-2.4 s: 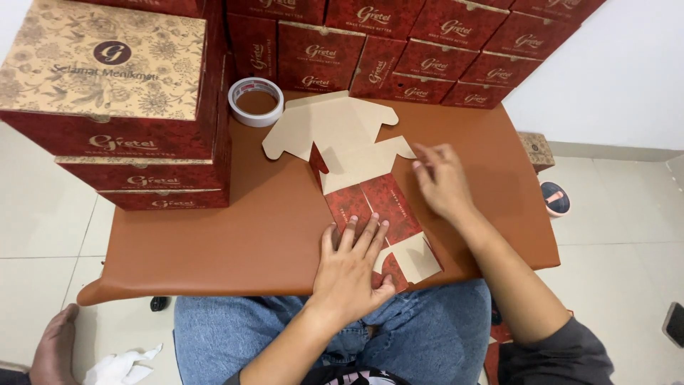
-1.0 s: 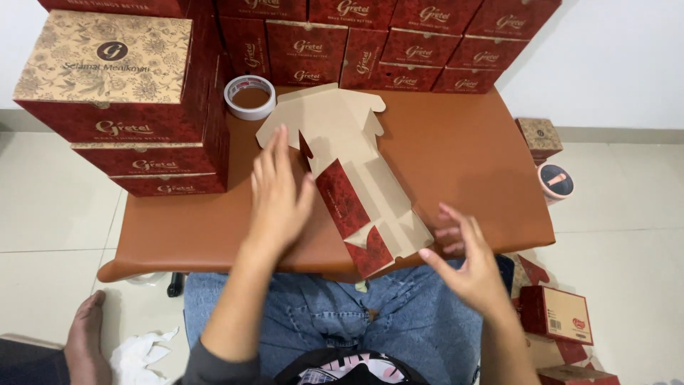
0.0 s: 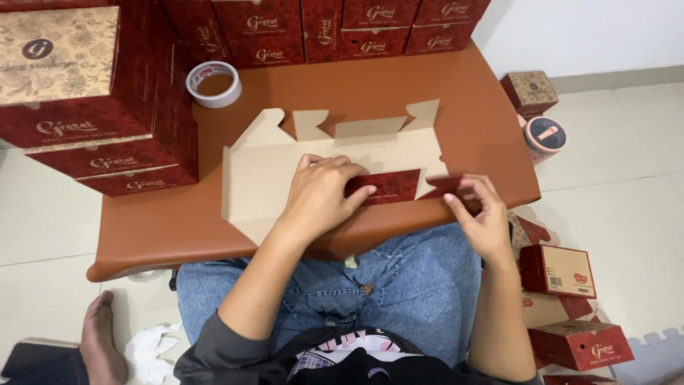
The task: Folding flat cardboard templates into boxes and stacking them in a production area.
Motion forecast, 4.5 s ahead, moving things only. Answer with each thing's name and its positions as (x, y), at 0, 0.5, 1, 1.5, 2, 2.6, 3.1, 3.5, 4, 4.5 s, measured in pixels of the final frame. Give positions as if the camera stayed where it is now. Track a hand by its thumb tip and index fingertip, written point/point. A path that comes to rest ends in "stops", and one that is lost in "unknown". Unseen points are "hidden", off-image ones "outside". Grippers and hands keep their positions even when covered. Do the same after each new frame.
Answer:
red cardboard box with floral lid: (342, 171) (335, 168) (333, 168) (329, 168) (347, 163) (335, 160) (336, 159) (339, 157) (338, 155) (334, 153)
left hand: (366, 192)/(365, 178) (380, 189)/(392, 177) (382, 189)/(391, 195) (389, 201)/(400, 191) (330, 226)/(353, 229) (326, 237)/(324, 226) (302, 222)/(298, 224) (302, 222)/(300, 224) (313, 214)/(315, 205) (318, 209)/(315, 209)
right hand: (446, 199)/(454, 187) (431, 201)/(428, 196) (421, 198)/(413, 192) (433, 193)/(411, 186) (451, 210)/(438, 207) (353, 208)/(343, 194) (347, 205)/(344, 208) (342, 198)/(335, 203) (388, 184)/(372, 165) (383, 188)/(385, 185)

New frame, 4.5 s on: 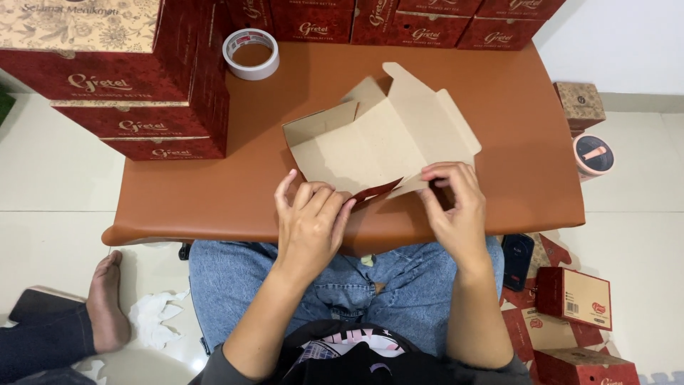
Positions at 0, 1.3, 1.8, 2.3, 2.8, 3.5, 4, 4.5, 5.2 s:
red cardboard box with floral lid: (374, 141) (362, 141) (360, 155) (378, 154) (377, 156) (381, 158) (383, 154) (384, 157) (367, 147)
left hand: (351, 198)/(348, 198) (378, 217)/(374, 200) (278, 171)/(315, 147) (344, 185)/(344, 186) (353, 186)/(357, 185) (356, 190)/(364, 198) (362, 190)/(367, 196) (369, 228)/(361, 191) (254, 72)/(279, 80)
right hand: (419, 183)/(424, 181) (398, 183)/(386, 185) (354, 238)/(354, 204) (377, 214)/(371, 200) (388, 207)/(378, 195) (380, 210)/(376, 188) (378, 208)/(374, 190) (475, 195)/(470, 154) (494, 88)/(455, 91)

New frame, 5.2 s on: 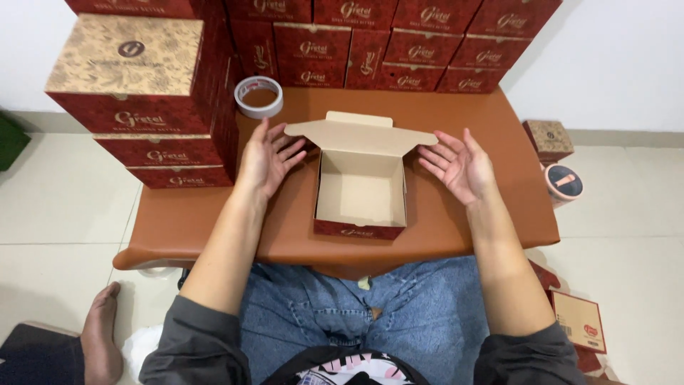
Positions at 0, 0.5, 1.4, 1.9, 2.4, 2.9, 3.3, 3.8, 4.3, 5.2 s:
red cardboard box with floral lid: (361, 180) (359, 179) (367, 199) (362, 193) (363, 193) (360, 192) (346, 183) (133, 17) (111, 20) (223, 60)
left hand: (262, 117)/(283, 124) (284, 106)/(293, 100) (323, 197)/(326, 166) (331, 235)/(329, 178) (334, 223)/(342, 196) (331, 228)/(339, 207) (310, 228)/(287, 190) (90, 83)/(23, 23) (73, 64)/(24, 19) (369, 220)/(361, 187)
right hand: (468, 128)/(436, 131) (431, 131)/(433, 114) (412, 205)/(414, 156) (403, 217)/(398, 185) (403, 217)/(395, 200) (394, 224)/(393, 201) (382, 237)/(404, 198) (220, 97)/(236, 52) (182, 73)/(180, 28) (376, 219)/(381, 189)

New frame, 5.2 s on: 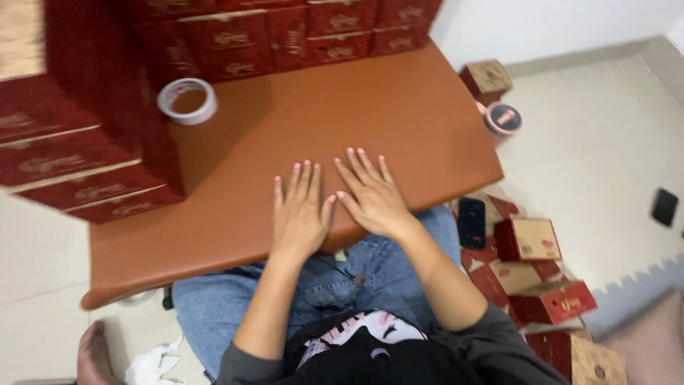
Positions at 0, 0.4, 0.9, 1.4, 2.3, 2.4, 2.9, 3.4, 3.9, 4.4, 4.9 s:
stack of flat red box templates: (504, 267) (504, 267) (504, 267) (504, 267) (504, 267) (504, 267) (520, 235) (519, 239) (523, 242) (550, 242) (604, 222)
black smartphone: (471, 222) (471, 222) (471, 222) (465, 211) hidden hidden hidden hidden hidden (470, 275) (470, 275)
left hand: (333, 199)/(317, 168) (335, 199)/(321, 167) (337, 201)/(322, 169) (336, 201)/(321, 171) (336, 203)/(322, 170) (336, 204)/(321, 171) (335, 204)/(314, 174) (334, 202)/(314, 173) (336, 202)/(317, 172) (334, 201)/(316, 172) (342, 199)/(333, 169)
right hand: (340, 196)/(338, 164) (455, 180)/(453, 172) (451, 237)/(459, 232) (460, 239)/(479, 229) (450, 295)/(468, 265) (455, 269)/(467, 250) (449, 212)/(474, 211) (448, 214)/(473, 207) (463, 217)/(475, 207) (536, 225)/(562, 209) (681, 236)/outside

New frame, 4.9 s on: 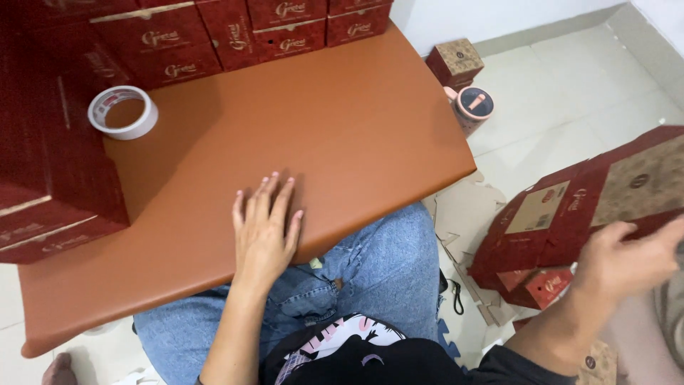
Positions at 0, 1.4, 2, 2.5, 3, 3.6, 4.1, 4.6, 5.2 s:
stack of flat red box templates: (572, 219) (422, 145) (424, 140) (416, 137) (426, 136) (426, 136) (416, 141) (409, 152) (393, 161)
flat red box template: hidden (417, 146) (416, 134) (412, 130) (426, 128) (424, 128) (419, 129) (419, 132) (406, 152)
left hand: (300, 212)/(287, 181) (376, 180)/(328, 150) (391, 189)/(344, 155) (384, 166)/(346, 132) (394, 210)/(361, 176) (394, 199)/(356, 166) (400, 206)/(361, 162) (390, 193)/(358, 158) (318, 221)/(303, 183)
right hand: (646, 228)/(682, 208) (494, 183)/(495, 173) (538, 161)/(525, 152) (502, 159)/(522, 153) (494, 175)/(525, 174) (470, 199)/(477, 189) (460, 202)/(536, 166) (475, 197)/(469, 196) (438, 189)/(436, 193)

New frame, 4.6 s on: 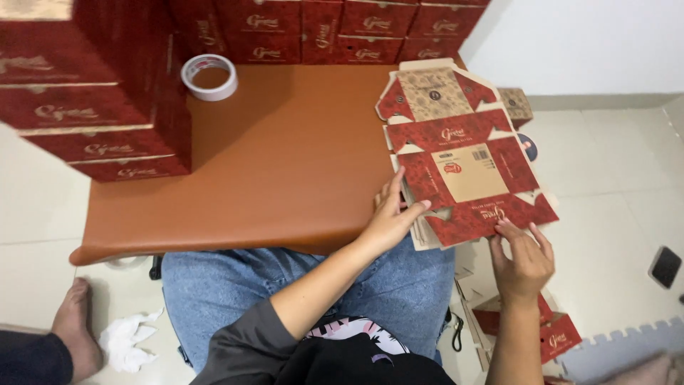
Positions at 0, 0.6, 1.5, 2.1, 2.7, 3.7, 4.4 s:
flat red box template: (465, 160) (456, 167) (509, 62) (357, 161) (296, 179) (301, 158) (303, 162)
left hand: (428, 204)/(403, 168) (361, 207)/(354, 173) (432, 240)/(449, 215) (379, 306)/(378, 298) (268, 262)/(278, 260) (255, 216)/(262, 203) (283, 261)/(269, 200)
right hand: (503, 233)/(499, 229) (477, 207)/(474, 211) (603, 113)/outside (426, 195)/(447, 190) (345, 306)/(356, 293) (300, 245)/(321, 201) (332, 230)/(346, 180)

